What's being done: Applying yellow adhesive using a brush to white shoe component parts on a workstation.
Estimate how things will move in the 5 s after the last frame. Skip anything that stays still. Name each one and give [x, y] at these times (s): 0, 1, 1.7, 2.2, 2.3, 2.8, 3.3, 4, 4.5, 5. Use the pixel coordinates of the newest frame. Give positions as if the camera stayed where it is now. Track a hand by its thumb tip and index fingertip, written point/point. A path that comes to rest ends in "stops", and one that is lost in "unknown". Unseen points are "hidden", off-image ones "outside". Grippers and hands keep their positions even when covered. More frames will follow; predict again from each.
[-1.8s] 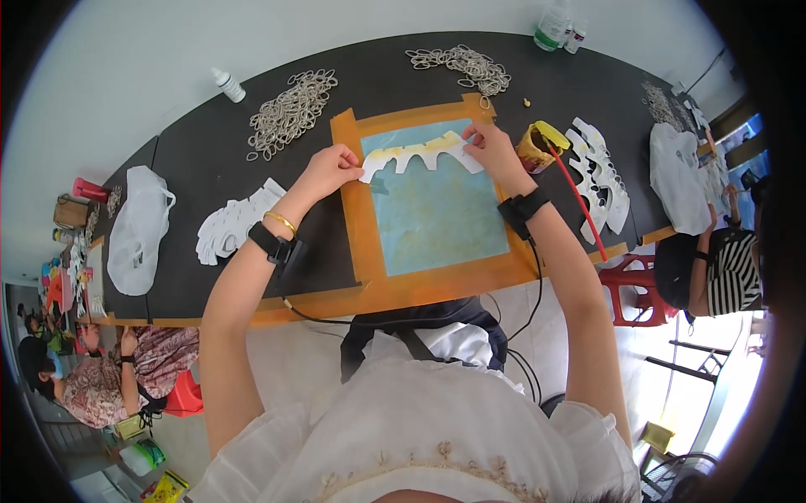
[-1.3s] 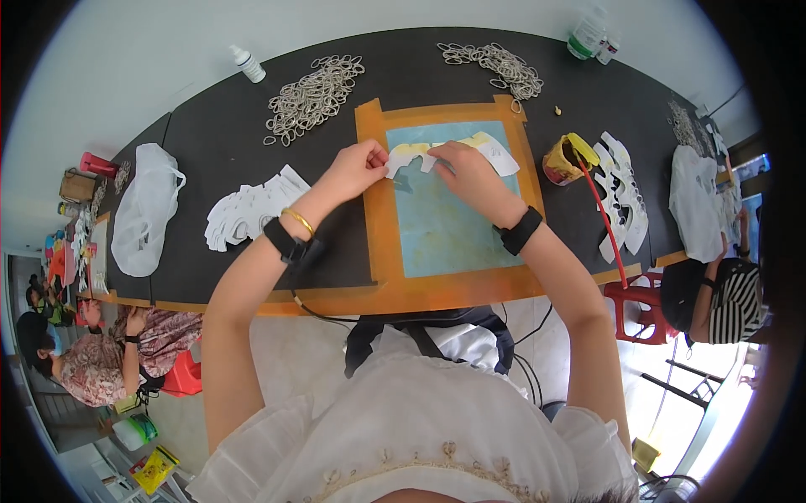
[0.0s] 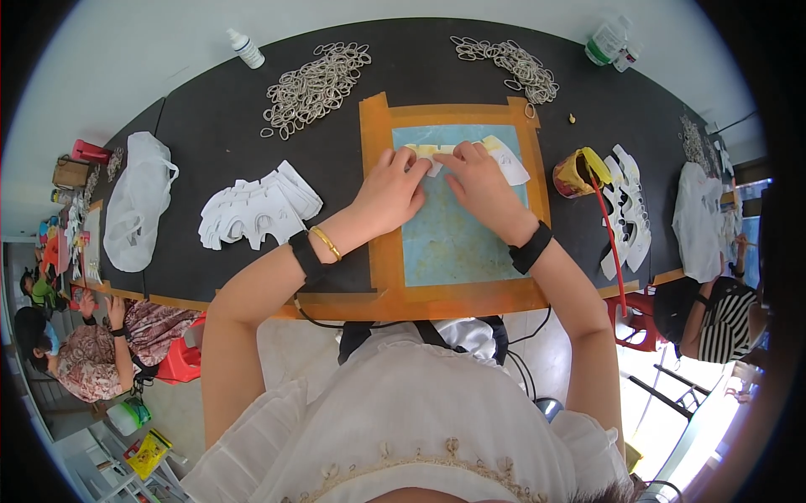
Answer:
white scalloped shoe piece: [458, 150] [446, 166] [443, 163] [446, 160] [445, 161] stops
red-handled brush: [611, 236] [611, 236] [611, 236] [611, 236] [611, 236] [611, 236] [617, 244] [556, 244] [545, 236] [548, 232]
left hand: [414, 190]/[427, 169] [410, 200]/[394, 195] [400, 210]/[417, 182] [393, 211]/[411, 186] [394, 215]/[410, 193] [477, 233]/[497, 211] [582, 201]/[577, 124] [485, 238]/[498, 198] stops
right hand: [453, 173]/[444, 155] [447, 275]/[444, 262] [466, 188]/[468, 179] [498, 196]/[498, 175] [502, 197]/[502, 182] [535, 241]/[535, 230] [610, 236]/[609, 220] [560, 242]/[555, 234] [540, 234]/[536, 226] [542, 227]/[539, 217]

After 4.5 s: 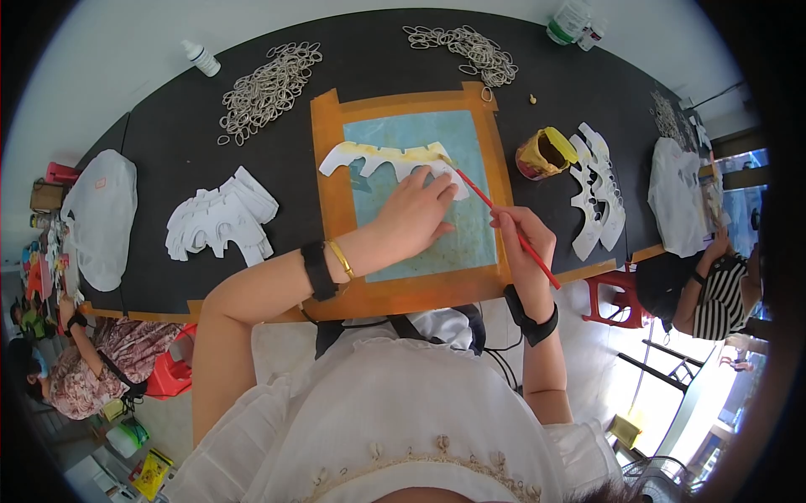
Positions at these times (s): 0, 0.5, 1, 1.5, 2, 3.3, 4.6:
red-handled brush: [504, 220] [507, 216] [497, 226] [523, 207] [520, 220] [588, 216] [587, 215]
left hand: [442, 228]/[452, 190] [440, 227]/[453, 190] [441, 228]/[454, 190] [440, 226]/[453, 189] [443, 227]/[452, 189] [433, 228]/[444, 190] [480, 99]/[483, 88]
right hand: [501, 218]/[496, 211] [502, 211]/[499, 201] [494, 228]/[489, 216] [533, 206]/[520, 199] [517, 219]/[510, 207] [575, 205]/[584, 185] [454, 219]/[454, 180]

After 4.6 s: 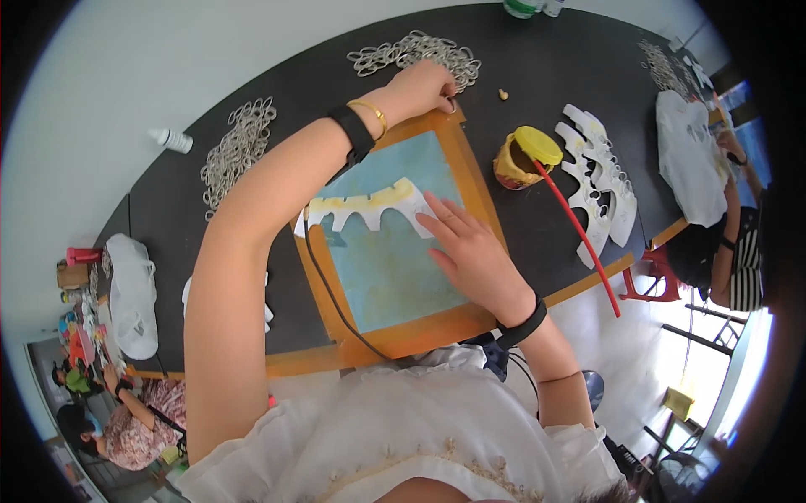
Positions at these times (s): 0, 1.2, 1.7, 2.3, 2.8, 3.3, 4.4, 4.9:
small gray oval loop: [452, 103] [386, 180] [391, 187] [391, 184] [393, 182] hidden hidden hidden
left hand: [446, 109]/[447, 94] [387, 176]/[384, 170] [396, 183]/[393, 175] [388, 185]/[391, 175] [385, 172]/[396, 165] [402, 154]/[397, 150] [259, 296]/[256, 290] [247, 286]/[248, 280]
right hand: [437, 253]/[425, 215] [435, 252]/[419, 219] [434, 254]/[417, 221] [435, 253]/[418, 221] [434, 250]/[419, 218] [433, 220]/[421, 204] [434, 185]/[425, 169] [428, 180]/[420, 166]

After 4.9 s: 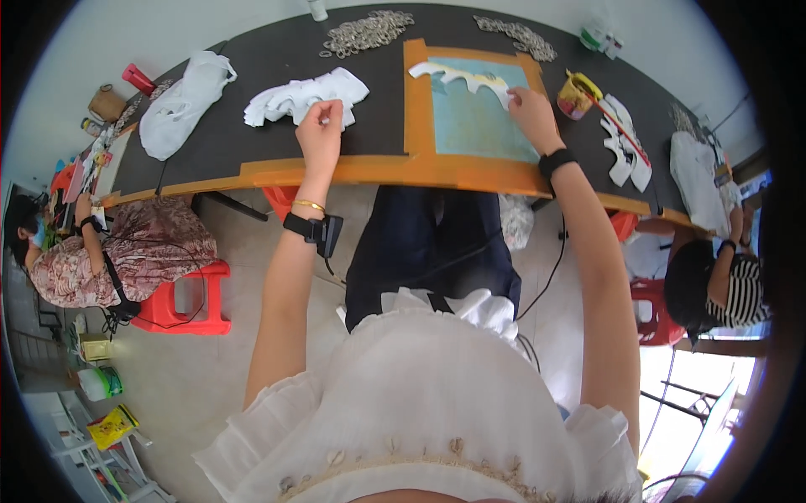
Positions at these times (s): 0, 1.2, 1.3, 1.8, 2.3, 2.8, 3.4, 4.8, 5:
small gray oval loop: hidden hidden hidden hidden [509, 56] [477, 78] stops
left hand: [338, 103]/[336, 105] [368, 125]/[367, 118] [406, 134]/[412, 120] [468, 131]/[466, 116] [461, 134]/[469, 117] [462, 122]/[468, 108] [463, 130]/[472, 113] [474, 141]/[480, 116] [474, 139]/[486, 115]
right hand: [512, 98]/[507, 91] [507, 108]/[504, 105] [507, 111]/[506, 111] [522, 57]/[515, 51] [512, 60]/[513, 61] [479, 84]/[477, 86] [475, 87]/[474, 88] [425, 11]/[423, 12] [394, 19]/[389, 14]

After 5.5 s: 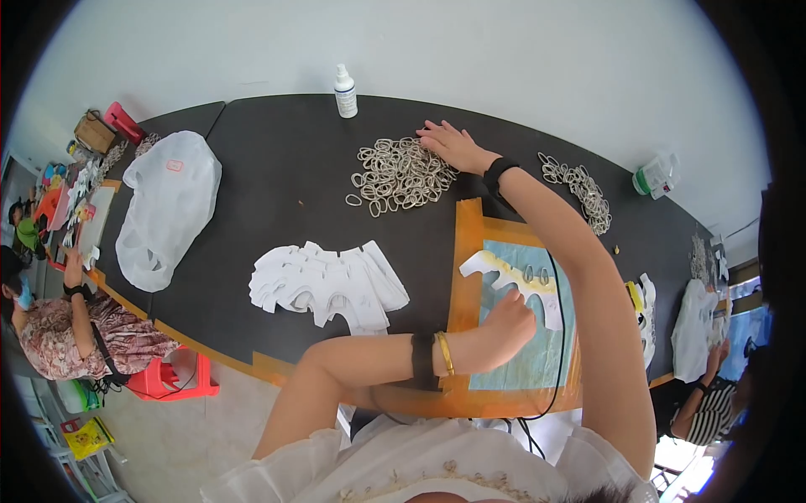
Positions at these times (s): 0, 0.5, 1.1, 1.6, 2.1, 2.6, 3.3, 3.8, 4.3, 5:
small gray oval loop: hidden hidden [436, 146] [455, 143] [542, 228] [520, 266] stops
left hand: [498, 336]/[513, 322] [500, 334]/[518, 317] [500, 332]/[512, 322] [503, 340]/[512, 320] [489, 343]/[501, 317] [489, 307]/[499, 280] [482, 313]/[494, 282] stops
right hand: [421, 145]/[418, 134] [412, 163]/[424, 151] [436, 147]/[433, 141] [449, 140]/[453, 137] [530, 212]/[525, 210] [508, 249]/[507, 247] [502, 251]/[504, 247] [499, 252]/[506, 246] [507, 236]/[507, 240] [475, 187]/[477, 179]

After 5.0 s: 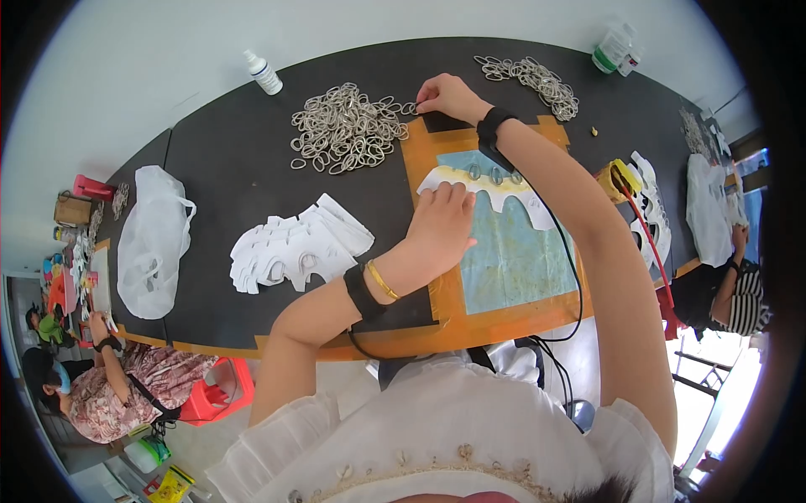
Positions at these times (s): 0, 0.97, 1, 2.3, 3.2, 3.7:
red-handled brush: [651, 245] [651, 245] [651, 245] [651, 245] [655, 241] [679, 252]
small gray oval loop: [409, 108] [449, 165] stops
left hand: [466, 238]/[471, 195] [458, 241]/[468, 196] [458, 240]/[468, 195] [449, 241]/[460, 197] [580, 234]/[608, 181] [607, 201]/[606, 137]
right hand: [419, 110]/[420, 102] [451, 160]/[445, 155] [451, 160]/[446, 156] [451, 144]/[447, 141] [646, 236]/[654, 217] [665, 243]/[664, 236]

